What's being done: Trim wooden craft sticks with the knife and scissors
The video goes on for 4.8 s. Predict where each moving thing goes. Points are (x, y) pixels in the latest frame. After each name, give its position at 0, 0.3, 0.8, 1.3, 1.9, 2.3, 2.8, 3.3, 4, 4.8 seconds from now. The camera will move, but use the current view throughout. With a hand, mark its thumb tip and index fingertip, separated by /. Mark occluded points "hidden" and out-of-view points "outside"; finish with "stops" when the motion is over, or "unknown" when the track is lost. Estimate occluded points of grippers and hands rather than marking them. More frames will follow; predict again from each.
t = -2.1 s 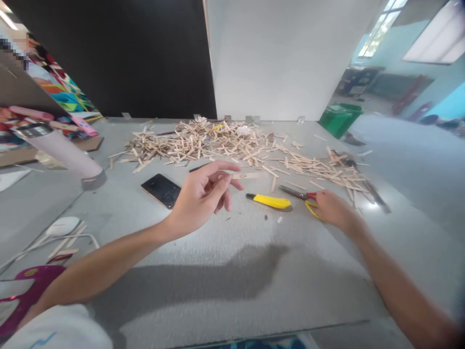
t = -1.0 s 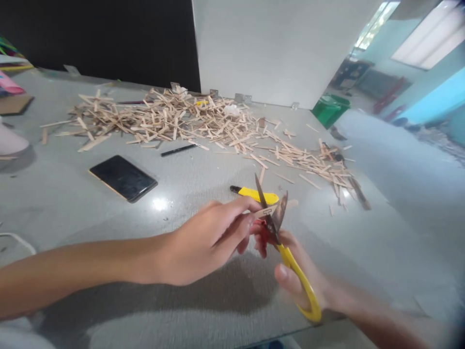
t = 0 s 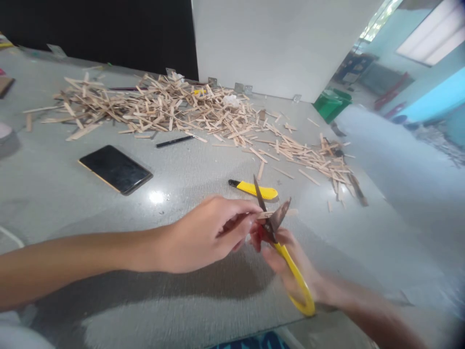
wooden craft stick with markings: (275, 214) (275, 217) (273, 219) (268, 219) (272, 200) (273, 215) (272, 217) (273, 218) (270, 218) (269, 218)
left hand: (259, 219)/(255, 241) (259, 228)/(251, 248) (262, 228)/(258, 250) (263, 223)/(254, 252) (255, 211)/(252, 233) (257, 222)/(250, 244) (258, 222)/(250, 246) (260, 226)/(253, 247) (259, 223)/(245, 249) (255, 230)/(245, 252)
right hand: (259, 250)/(251, 245) (257, 248)/(251, 251) (256, 250)/(253, 258) (255, 251)/(255, 265) (261, 265)/(254, 256) (263, 271)/(254, 259) (263, 279)/(240, 240) (259, 260)/(249, 252) (253, 249)/(255, 259) (252, 254)/(256, 266)

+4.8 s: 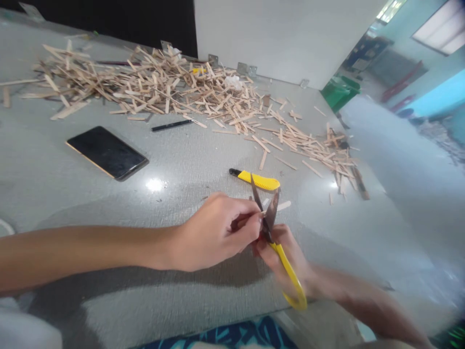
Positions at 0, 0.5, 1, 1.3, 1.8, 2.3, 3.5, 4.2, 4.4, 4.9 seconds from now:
scissors with yellow and red handles: (270, 238) (269, 239) (269, 239) (269, 239) (272, 237) (273, 237) (273, 228) (271, 228) (270, 230) (274, 224)
wooden craft stick with markings: (272, 209) (273, 210) (273, 210) (273, 210) (276, 196) (275, 206) (265, 191) (264, 190) (263, 193) (263, 188)
left hand: (257, 221)/(246, 243) (257, 221)/(246, 245) (257, 222)/(249, 246) (257, 222)/(247, 246) (262, 211)/(249, 233) (260, 217)/(248, 240) (259, 204)/(251, 208) (251, 192)/(258, 206) (250, 193)/(261, 206) (250, 192)/(258, 202)
right hand: (252, 245)/(256, 257) (252, 250)/(260, 260) (253, 250)/(261, 260) (253, 250)/(262, 259) (255, 253)/(252, 249) (258, 253)/(259, 255) (258, 241)/(250, 236) (256, 237)/(251, 236) (256, 238)/(250, 236) (259, 232)/(252, 234)

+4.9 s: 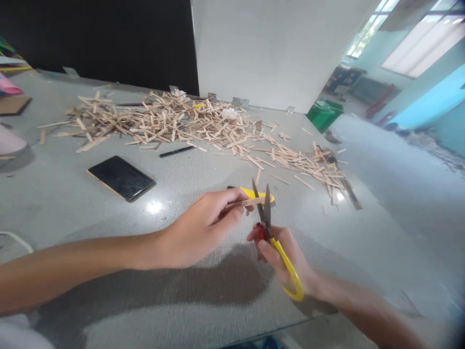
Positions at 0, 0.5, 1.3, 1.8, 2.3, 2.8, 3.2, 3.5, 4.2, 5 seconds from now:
scissors with yellow and red handles: (269, 235) (269, 243) (269, 240) (269, 240) (269, 239) (268, 233) (265, 236) (265, 234) (267, 244) (268, 248)
wooden craft stick with markings: (254, 201) (254, 186) (253, 177) (252, 177) (251, 176) (237, 157) (241, 164) (241, 162) (266, 216) (267, 221)
left hand: (244, 204)/(252, 213) (253, 195)/(246, 216) (240, 188)/(238, 216) (241, 189)/(238, 216) (241, 186)/(240, 214) (230, 172)/(230, 197) (236, 172)/(243, 189) (234, 172)/(242, 191) (257, 220)/(242, 250) (256, 230)/(244, 252)
right hand: (254, 241)/(250, 246) (254, 251)/(258, 265) (251, 246)/(273, 266) (251, 244)/(274, 266) (252, 243)/(275, 262) (252, 240)/(263, 260) (252, 245)/(257, 259) (253, 242)/(259, 258) (260, 258)/(250, 255) (252, 255)/(254, 264)

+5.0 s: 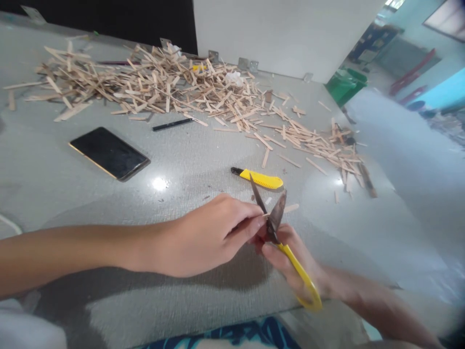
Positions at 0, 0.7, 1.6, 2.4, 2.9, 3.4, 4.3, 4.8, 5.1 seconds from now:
wooden craft stick with markings: (278, 212) (278, 212) (278, 208) (275, 203) (259, 158) (267, 166) (270, 175) (256, 171) (247, 169)
left hand: (265, 221)/(250, 246) (265, 221)/(252, 250) (267, 217)/(251, 247) (257, 210)/(252, 238) (236, 171)/(235, 198) (242, 179)/(247, 209) (243, 184)/(238, 219) (231, 179)/(224, 203) (221, 176)/(210, 198)
right hand: (259, 246)/(259, 254) (258, 244)/(263, 253) (257, 244)/(260, 246) (259, 256)/(256, 239) (262, 255)/(247, 236) (259, 250)/(268, 262) (256, 245)/(284, 257) (253, 241)/(282, 257) (254, 241)/(277, 268)

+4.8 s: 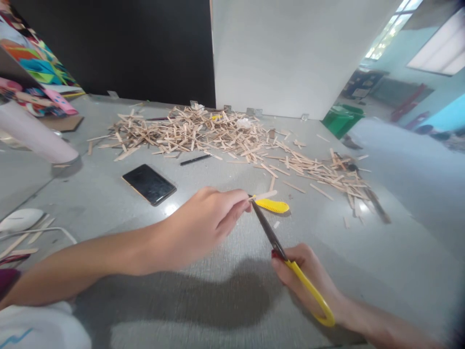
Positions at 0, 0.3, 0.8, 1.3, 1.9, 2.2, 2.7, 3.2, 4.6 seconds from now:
scissors with yellow and red handles: (283, 256) (282, 252) (282, 248) (283, 253) (285, 253) (284, 250) (280, 248) (280, 246) (273, 252)
wooden craft stick with markings: (263, 196) (256, 195) (252, 175) (257, 184) (260, 188) (258, 186) (254, 188) (254, 188) (243, 198)
left hand: (244, 202)/(238, 223) (235, 201)/(227, 219) (242, 184)/(233, 210) (250, 199)/(255, 197) (240, 213)/(254, 207) (241, 215)/(249, 213) (238, 218)/(247, 219) (253, 213)/(254, 204) (251, 192)/(239, 219)
right hand: (264, 262)/(293, 281) (264, 260)/(289, 293) (275, 250)/(281, 289) (275, 259)/(281, 291) (283, 251)/(292, 308) (282, 247)/(291, 306) (277, 243)/(287, 300) (276, 239)/(293, 298) (263, 247)/(281, 297)

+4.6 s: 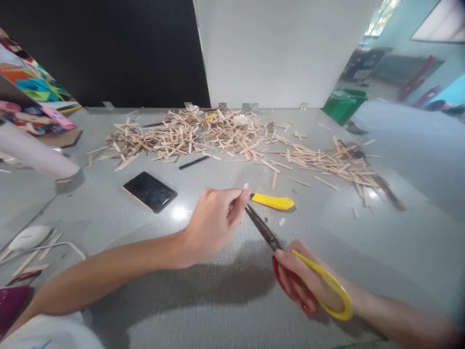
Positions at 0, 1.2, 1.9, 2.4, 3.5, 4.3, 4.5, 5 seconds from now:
wooden craft stick with markings: (243, 199) (242, 204) (243, 200) (242, 196) (246, 198) (248, 198) (248, 197) (252, 194)
left hand: (250, 192)/(241, 220) (249, 194)/(238, 218) (250, 190)/(241, 213) (251, 190)/(239, 215) (256, 192)/(238, 221) (255, 193)/(244, 214) (255, 193)/(245, 213) (254, 199)/(251, 207)
right hand: (268, 248)/(292, 298) (263, 257)/(300, 299) (272, 253)/(287, 295) (273, 251)/(291, 298) (265, 250)/(288, 288) (265, 251)/(301, 300) (268, 250)/(302, 301) (281, 241)/(303, 297)

